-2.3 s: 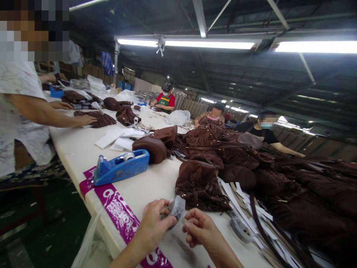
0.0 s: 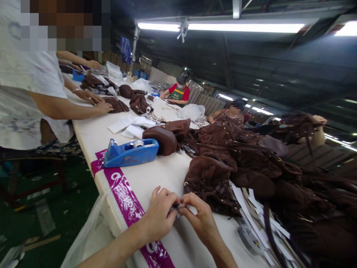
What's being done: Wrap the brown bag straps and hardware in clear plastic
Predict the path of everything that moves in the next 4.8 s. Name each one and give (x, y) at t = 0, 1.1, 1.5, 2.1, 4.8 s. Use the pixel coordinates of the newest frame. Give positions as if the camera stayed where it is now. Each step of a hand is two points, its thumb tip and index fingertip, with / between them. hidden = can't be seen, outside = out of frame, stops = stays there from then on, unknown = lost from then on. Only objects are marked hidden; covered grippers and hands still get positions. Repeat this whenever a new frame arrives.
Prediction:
coiled strap wrapped in plastic: (176, 210) (181, 202) (181, 197) (180, 207) (235, 240)
left hand: (173, 213)/(180, 209) (183, 208)/(184, 203) (179, 206)/(179, 199) (181, 204)/(181, 200) (232, 246)/(229, 242)
right hand: (181, 208)/(184, 211) (188, 198)/(186, 203) (183, 196)/(183, 199) (189, 201)/(185, 208) unknown

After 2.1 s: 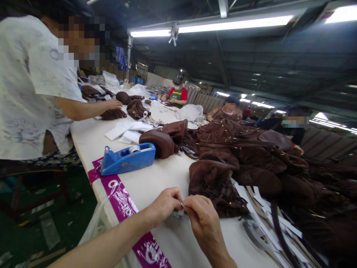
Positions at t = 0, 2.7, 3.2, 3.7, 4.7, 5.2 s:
coiled strap wrapped in plastic: (179, 211) (239, 243) (233, 245) (233, 245) (231, 241) (232, 246)
left hand: (180, 208)/(181, 203) (236, 250)/(233, 245) (230, 254)/(232, 250) (231, 254)/(231, 250) (238, 251)/(229, 245) (238, 246)/(229, 246)

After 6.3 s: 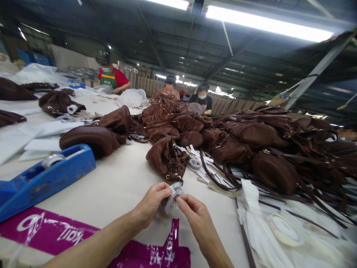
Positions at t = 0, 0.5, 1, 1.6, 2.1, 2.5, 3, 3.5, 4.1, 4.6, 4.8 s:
coiled strap wrapped in plastic: (173, 197) (176, 201) (178, 202) (177, 200) (180, 208) (178, 210) (180, 211) (177, 210) (170, 208) (167, 203) (168, 202)
left hand: (175, 191)/(171, 196) (175, 196)/(173, 205) (175, 200)/(176, 206) (173, 207)/(171, 178) (170, 200)/(173, 198) (167, 209)/(176, 196) (169, 208)/(173, 194) (170, 201)/(169, 192) (166, 199)/(165, 195) (186, 227)/(192, 218) (173, 225)/(182, 219)
right hand: (178, 199)/(175, 204) (174, 206)/(177, 214) (175, 207)/(180, 212) (182, 202)/(184, 212) (191, 206)/(195, 223) (186, 207)/(191, 223) (188, 207)/(193, 223) (186, 207)/(190, 221) (181, 206)/(182, 215) (178, 206)/(174, 212) (178, 205)/(176, 215)

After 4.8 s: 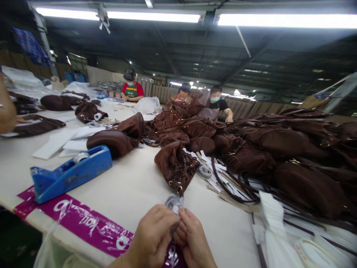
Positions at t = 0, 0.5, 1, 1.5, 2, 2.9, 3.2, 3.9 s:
brown fringed bag: (176, 166) (176, 166) (174, 164) (161, 159) (160, 160) (163, 166) (159, 168) (157, 169)
coiled strap wrapped in plastic: (174, 205) (169, 206) (106, 180) stops
left hand: (173, 223)/(183, 220) (168, 205)/(161, 215) (166, 202)/(172, 203) (173, 178)/(174, 174) (170, 176)/(170, 171) (158, 184)/(154, 189) (152, 185)/(151, 197) (146, 200)/(148, 203)
right hand: (181, 207)/(180, 217) (166, 204)/(169, 220) (203, 206)/(198, 209) (176, 162)/(170, 162) (172, 164)/(169, 162) (162, 191)/(144, 174) (155, 193)/(144, 185) (150, 198)/(136, 188)

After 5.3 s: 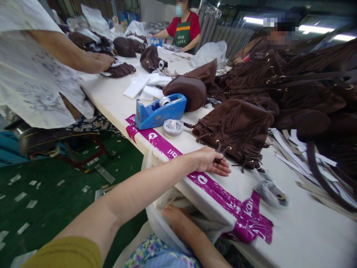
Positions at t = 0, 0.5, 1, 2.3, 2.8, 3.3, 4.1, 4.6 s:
brown fringed bag: (234, 130) (236, 130) (238, 130) (241, 128) (244, 129) (241, 128) (247, 128) (245, 128)
left hand: (222, 158)/(226, 161) (223, 158)/(227, 161) (223, 157)/(228, 160) (228, 152)/(224, 147) (230, 153)/(223, 148) (225, 154)/(219, 147) (230, 154)/(230, 152) (228, 153)/(224, 148)

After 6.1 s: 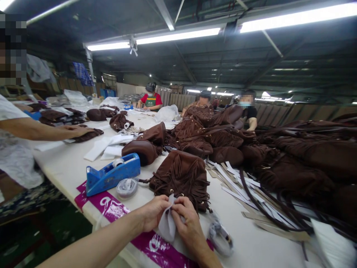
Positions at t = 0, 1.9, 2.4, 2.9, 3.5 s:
translucent plastic sheet: (168, 221) hidden hidden (184, 209) (185, 210)

